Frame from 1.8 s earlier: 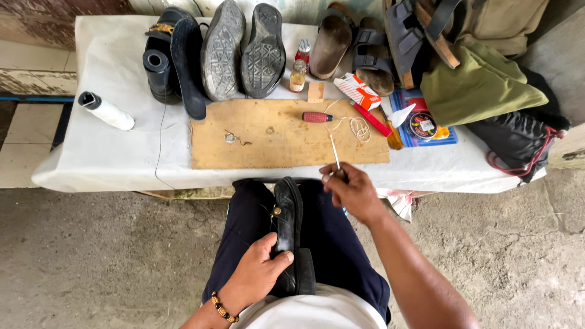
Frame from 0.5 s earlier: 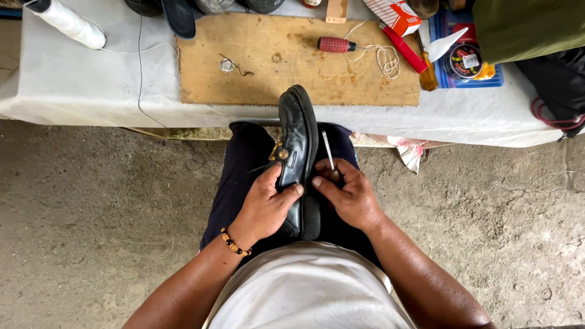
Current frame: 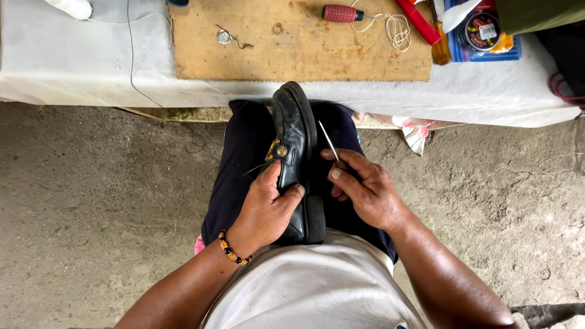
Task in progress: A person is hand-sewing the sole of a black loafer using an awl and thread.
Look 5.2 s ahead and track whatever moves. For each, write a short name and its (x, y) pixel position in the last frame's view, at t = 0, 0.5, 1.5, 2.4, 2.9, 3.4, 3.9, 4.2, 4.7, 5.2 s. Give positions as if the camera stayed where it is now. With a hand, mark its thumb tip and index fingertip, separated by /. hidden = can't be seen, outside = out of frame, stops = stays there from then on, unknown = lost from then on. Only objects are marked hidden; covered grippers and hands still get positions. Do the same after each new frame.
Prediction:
black loafer with gold buckle: (296, 163) (304, 173) (308, 166) (306, 169) (305, 166) (309, 166) (309, 161) (309, 161) (309, 161) (309, 166)
awl with brown wooden handle: (339, 163) (355, 187) (356, 177) (350, 172) (344, 170) (350, 170) (359, 159) (357, 162) (344, 167) (342, 167)
black sewing thread: (254, 169) (254, 169) (254, 169) (254, 169) (254, 169) (254, 169) (278, 161) (296, 155) (283, 171) hidden
left hand: (297, 185)/(298, 175) (310, 186)/(309, 175) (309, 177)/(310, 167) (306, 180)/(306, 173) (306, 176)/(304, 164) (309, 175)/(305, 168) (328, 147)/(323, 167) (300, 161)/(304, 155) (281, 174)/(289, 168) (304, 166)/(308, 152)
right hand: (334, 169)/(328, 160) (354, 187)/(343, 167) (359, 178)/(343, 165) (351, 168)/(332, 165) (343, 170)/(324, 163) (344, 167)/(326, 161) (329, 180)/(307, 127) (353, 156)/(350, 148) (330, 163)/(340, 159) (324, 162)/(328, 171)

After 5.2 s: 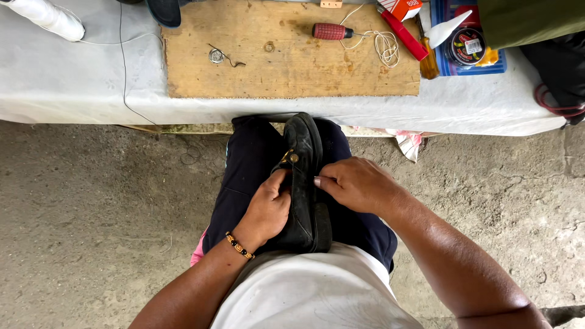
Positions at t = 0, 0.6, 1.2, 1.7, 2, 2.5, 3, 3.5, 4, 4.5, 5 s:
black loafer with gold buckle: (303, 181) (306, 179) (305, 180) (304, 178) (303, 181) (304, 179) (301, 180) (298, 179) (284, 163) (268, 151) (263, 148)
awl with brown wooden handle: (335, 180) (354, 170) (376, 177) (430, 136) (426, 138) (353, 173) (344, 184) (412, 147) (366, 157) (350, 172) (336, 165)
black sewing thread: hidden hidden (354, 153) (374, 138) (393, 96) (394, 94) (394, 92) (395, 91) (332, 153) (305, 156) (295, 149)
left hand: (298, 180)/(301, 166) (294, 186)/(304, 177) (306, 193)/(303, 174) (303, 192)/(302, 172) (301, 192)/(300, 172) (311, 190)/(305, 179) (305, 193)/(289, 205) (300, 194)/(283, 209) (282, 190)/(268, 201) (267, 185)/(252, 195) (261, 178)/(245, 189)
right hand: (317, 176)/(321, 185) (317, 175)/(352, 180) (384, 132)/(372, 160) (477, 100)/(436, 118) (455, 83)/(436, 80) (335, 171)/(328, 147) (324, 181)/(329, 169) (412, 138)/(408, 107) (344, 164)/(337, 151) (327, 181)/(314, 169) (310, 164)/(307, 135)

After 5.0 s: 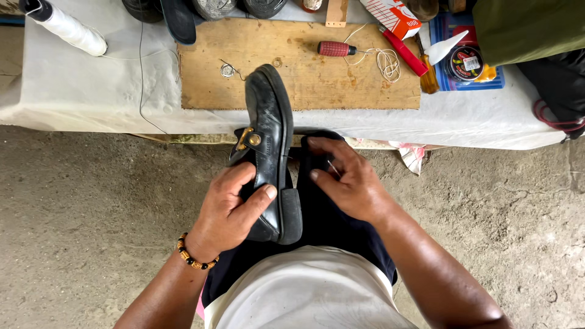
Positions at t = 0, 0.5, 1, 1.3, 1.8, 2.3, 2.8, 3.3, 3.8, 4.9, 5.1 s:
black loafer with gold buckle: (271, 155) (247, 144) (240, 135) (262, 144) (248, 157) (258, 159) (259, 162) (267, 176) (279, 178) (303, 193) (306, 194)
awl with brown wooden handle: (339, 175) (359, 156) (375, 153) (319, 160) (394, 143) (334, 172) (381, 148) (377, 159) (350, 150) (361, 168) (354, 176)
black sewing thread: (300, 158) (300, 151) (328, 153) (293, 146) (339, 140) (355, 138) (336, 144) (336, 158) hidden (339, 167) (339, 167)
left hand: (267, 185)/(252, 196) (250, 178)/(240, 188) (245, 172)/(232, 182) (261, 181)/(244, 191) (247, 187)/(234, 198) (261, 192)/(243, 203) (258, 194)/(245, 204) (270, 200)/(238, 211) (272, 194)/(262, 211) (305, 206)/(291, 218) (308, 214)/(281, 218)
right hand: (314, 173)/(311, 145) (339, 164)/(331, 155) (368, 151)/(361, 130) (307, 159)/(299, 120) (380, 124)/(379, 106) (316, 163)/(307, 135) (361, 140)/(359, 126) (364, 150)/(366, 121) (331, 158)/(332, 141) (355, 168)/(351, 146) (355, 180)/(345, 157)

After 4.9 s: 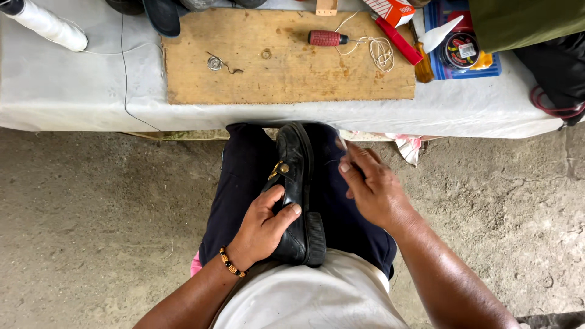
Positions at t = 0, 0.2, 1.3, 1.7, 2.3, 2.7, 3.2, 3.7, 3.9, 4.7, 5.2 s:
black loafer with gold buckle: (294, 192) (297, 193) (298, 186) (298, 187) (297, 186) (298, 185) (298, 184) (301, 181) (303, 185) stops
awl with brown wooden handle: (352, 164) (345, 173) (348, 202) (349, 202) (347, 201) (347, 194) (339, 191) (345, 188) (348, 186) (333, 189) (334, 187)
left hand: (296, 205)/(282, 217) (299, 212)/(272, 218) (291, 199)/(298, 190) (291, 199)/(295, 193) (290, 199)/(295, 195) (294, 194)/(295, 197) (296, 193)/(291, 194) (300, 190)/(302, 190) (286, 200)/(284, 201) (279, 199)/(291, 188) (283, 200)/(291, 194)
right hand: (346, 164)/(342, 142) (346, 177)/(336, 154) (350, 203)/(331, 189) (352, 203)/(331, 190) (350, 200)/(329, 189) (352, 192)/(330, 189) (340, 190)/(315, 182) (338, 185)/(319, 182) (342, 187)/(329, 187) (318, 182)/(315, 186) (318, 185)/(321, 188)

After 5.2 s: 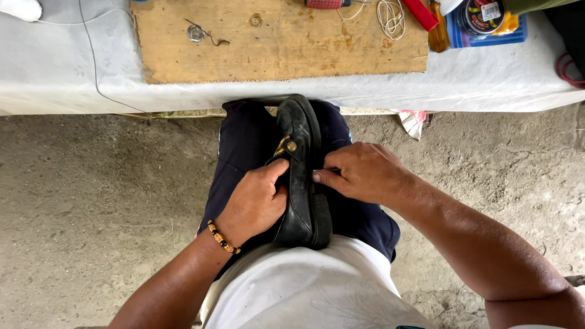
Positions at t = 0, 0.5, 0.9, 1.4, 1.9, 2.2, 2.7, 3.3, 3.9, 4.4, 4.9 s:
black loafer with gold buckle: (300, 171) (299, 169) (298, 169) (294, 171) (294, 172) (295, 172) (297, 234) stops
awl with brown wooden handle: (335, 172) (334, 179) (340, 184) (343, 188) (341, 164) (348, 164) (396, 192) (394, 180) (455, 153) (378, 166) (408, 156)
black sewing thread: hidden hidden (329, 147) (333, 148) (313, 167) (313, 170) (345, 170) (341, 67) (375, 170) (390, 125) (357, 141)
left hand: (280, 185)/(289, 179) (288, 183)/(291, 161) (285, 183)/(289, 167) (264, 214)/(266, 216) (268, 204)/(275, 201) (270, 201)/(274, 200) (301, 172)/(301, 159) (347, 132)/(339, 133) (334, 159)/(336, 137) (382, 131)/(385, 118) (278, 142)/(302, 96)
right hand: (318, 170)/(322, 173) (314, 182)/(325, 182) (326, 164)/(324, 183) (335, 172)/(324, 179) (334, 164)/(328, 163) (342, 161)/(333, 160) (382, 185)/(366, 190) (361, 190)/(354, 178) (402, 153)/(414, 117) (348, 155)/(346, 129) (389, 149)/(389, 94)

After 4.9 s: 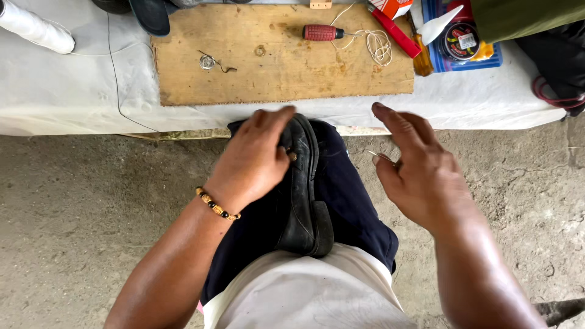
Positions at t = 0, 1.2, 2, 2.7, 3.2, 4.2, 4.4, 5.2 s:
awl with brown wooden handle: (399, 166) (338, 189) (327, 185) (373, 163) (369, 159) (347, 202) (349, 202) (347, 196)
black sewing thread: (352, 154) hidden (264, 173) (241, 172) stops
left hand: (279, 156)/(300, 114) (276, 204)/(278, 197) (253, 177)/(233, 179) (228, 173)/(213, 162) (310, 207)/(298, 203) (302, 204)/(302, 194) (290, 198)/(295, 197) (290, 196)/(289, 197)
right hand: (381, 160)/(379, 111) (307, 190)/(318, 167) (302, 188)/(320, 193) (346, 156)/(353, 153) (349, 140)/(352, 126) (346, 204)/(330, 188) (350, 205)/(332, 189) (350, 197)/(328, 186)

